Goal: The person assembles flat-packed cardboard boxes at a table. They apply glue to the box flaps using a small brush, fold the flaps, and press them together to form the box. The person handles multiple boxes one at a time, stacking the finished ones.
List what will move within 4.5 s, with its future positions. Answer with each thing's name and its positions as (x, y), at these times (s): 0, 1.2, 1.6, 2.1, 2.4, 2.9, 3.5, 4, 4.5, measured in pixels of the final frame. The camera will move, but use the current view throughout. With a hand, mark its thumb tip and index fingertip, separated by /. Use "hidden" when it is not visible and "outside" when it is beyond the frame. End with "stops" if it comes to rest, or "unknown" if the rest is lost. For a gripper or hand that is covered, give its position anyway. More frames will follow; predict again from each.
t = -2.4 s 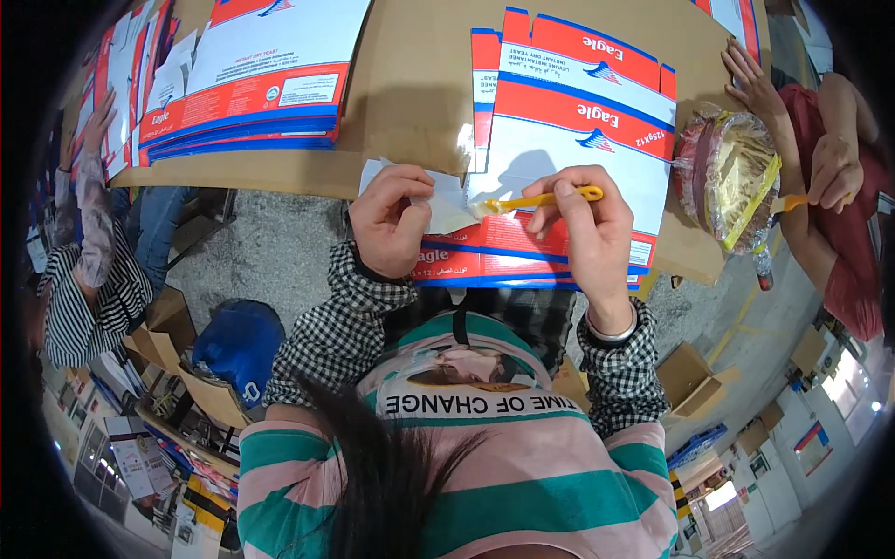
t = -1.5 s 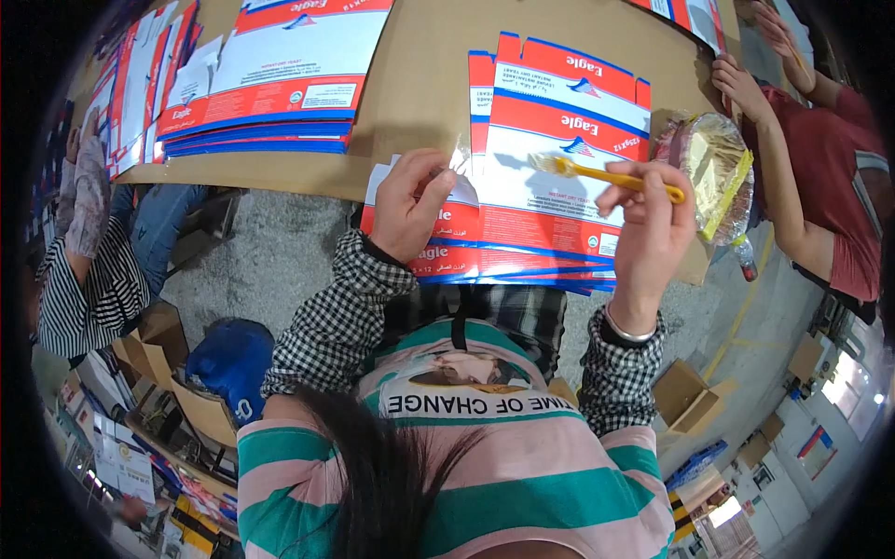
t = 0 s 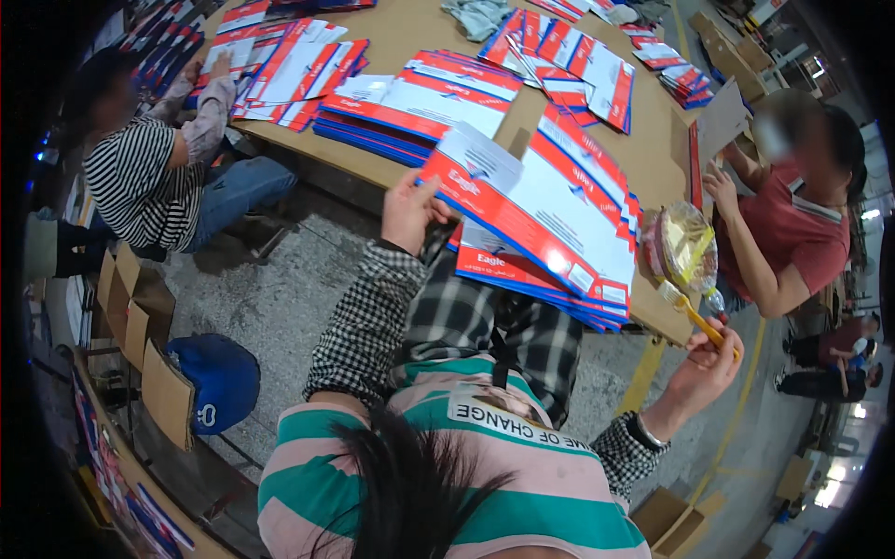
yellow glue brush: (696, 319) (666, 250) (662, 271) (697, 241) (690, 242) (674, 242) (566, 246) (651, 229) (572, 225)
red, white and blue Eagle carton: (545, 203) (459, 102) stops
red, white and blue Eagle carton: (515, 268) (567, 230) (569, 238) (574, 239) (575, 239) (574, 238) (575, 232) (576, 233) (558, 213)
left hand: (433, 174)/(433, 171) (471, 224)/(470, 195) (497, 266)/(499, 219) (491, 236)/(487, 224) (490, 234)/(489, 221) (496, 233)/(492, 229) (482, 225)/(486, 225) (467, 185)/(470, 198) (451, 197)/(451, 209)
right hand: (734, 338)/(727, 328) (710, 263)/(702, 255) (700, 281)/(692, 272) (716, 237)/(712, 237) (708, 232)/(703, 233) (707, 240)/(700, 237) (596, 237)/(587, 236) (688, 247)/(679, 233) (533, 278)/(548, 240)

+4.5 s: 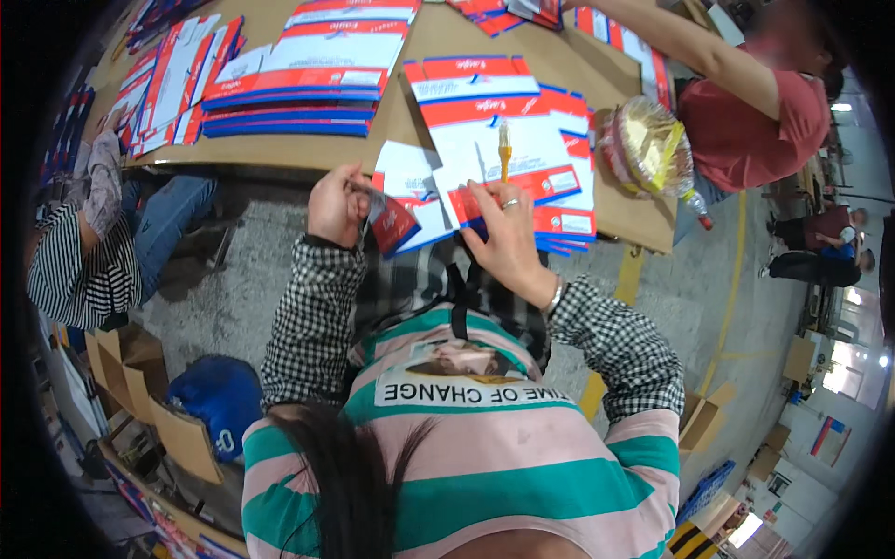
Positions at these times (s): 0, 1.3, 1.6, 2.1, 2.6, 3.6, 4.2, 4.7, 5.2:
yellow glue brush: (505, 157) (722, 95) (716, 133) (771, 180) (558, 101) (494, 139) (471, 148) stops
red, white and blue Eagle carton: (482, 147) (550, 146) (544, 54) (478, 47) (518, 50) (549, 93) (542, 97) stops
left hand: (352, 162)/(355, 177) (568, 131)/(562, 117) (494, 106)/(475, 93) (427, 94)/(413, 89) (449, 102)/(440, 92) (441, 140)/(439, 116) (443, 144)/(443, 120) (443, 145)/(446, 122) (449, 149)/(446, 119)
right hand: (472, 229)/(477, 183) (640, 111)/(656, 98) (672, 120)/(682, 122) (771, 169)/(779, 154) (651, 93)/(589, 61) (508, 124)/(499, 128) (472, 138)/(470, 145) (471, 140)/(469, 144) (469, 146)/(469, 149)

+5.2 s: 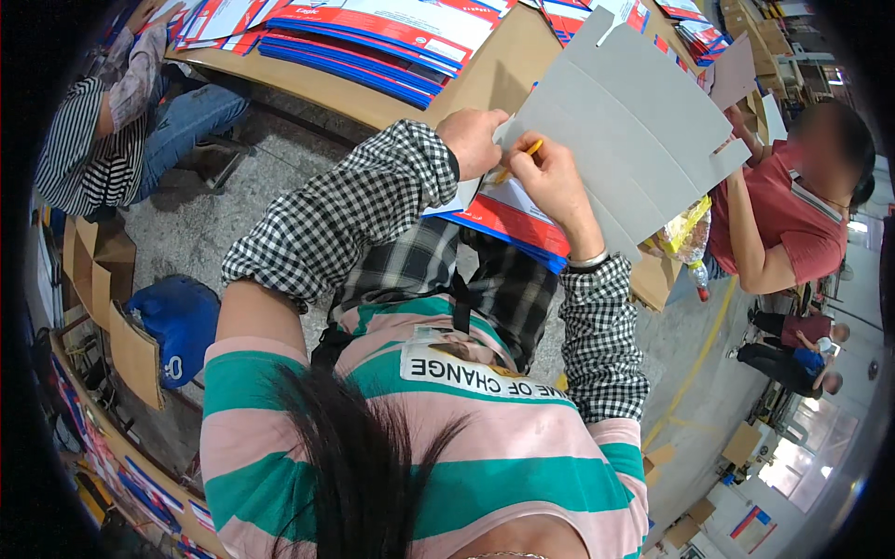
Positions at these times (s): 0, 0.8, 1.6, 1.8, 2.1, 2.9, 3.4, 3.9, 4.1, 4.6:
yellow glue brush: (515, 161) (573, 158) (745, 302) (742, 297) (726, 286) (701, 271) (691, 274) (592, 251) (538, 267) (491, 272)
red, white and blue Eagle carton: (604, 137) (607, 128) (469, 127) (509, 145) (519, 165) (454, 192) (473, 159) (555, 221) (572, 205) (577, 238)
left hand: (496, 148)/(502, 118) (498, 148)/(508, 123) (521, 146)/(523, 128) (543, 157)/(548, 139) (483, 181)/(491, 160) (362, 254)/(357, 255) (392, 257)/(403, 252) (405, 278)/(417, 279) (424, 279)/(430, 283) (436, 288)/(440, 294)
right hand: (520, 153)/(518, 156) (602, 140)/(588, 146) (787, 350)/(778, 326) (781, 339)/(770, 317) (768, 326)/(758, 302) (747, 302)/(731, 281) (743, 302)/(724, 284) (662, 248)/(633, 237) (560, 255)/(546, 247) (497, 262)/(493, 244)

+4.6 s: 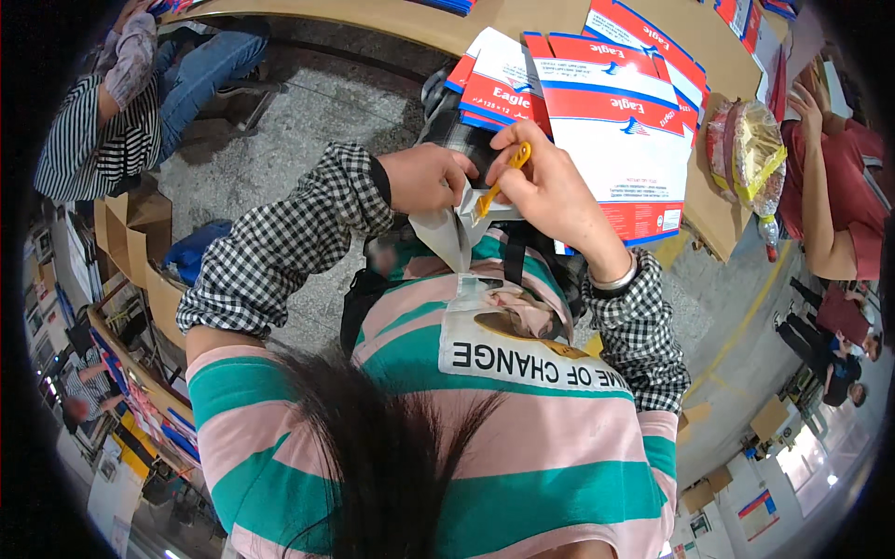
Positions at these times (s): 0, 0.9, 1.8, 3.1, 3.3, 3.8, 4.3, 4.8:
yellow glue brush: (503, 182) (513, 197) (514, 183) (832, 243) (807, 191) (802, 169) (777, 202) (747, 200)
red, white and blue Eagle carton: (608, 151) (631, 159) (631, 145) (656, 1) (677, 4) (672, 7) (671, 65) (663, 81)
left hand: (449, 202)/(455, 209) (461, 214)/(469, 222) (456, 209)/(461, 214) (560, 67)/(565, 82) (569, 74)/(579, 82) (567, 87)/(576, 98) (598, 116)/(606, 118) (596, 128)/(605, 124)
right hand: (509, 170)/(506, 151) (511, 185)/(511, 171) (517, 162)/(510, 147) (848, 269)/(842, 260) (823, 189)/(813, 189) (822, 168)/(813, 166) (823, 224)/(811, 213) (777, 195)/(768, 195)

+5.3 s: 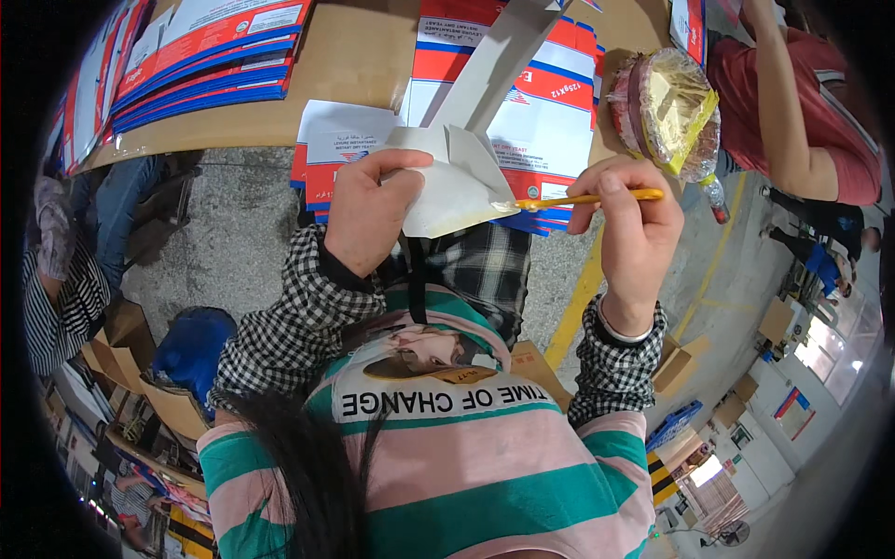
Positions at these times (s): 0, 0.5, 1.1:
yellow glue brush: (576, 200) (577, 202) (572, 221)
right hand: (611, 178)/(601, 184) (617, 182)/(608, 185) (602, 198)/(593, 205)

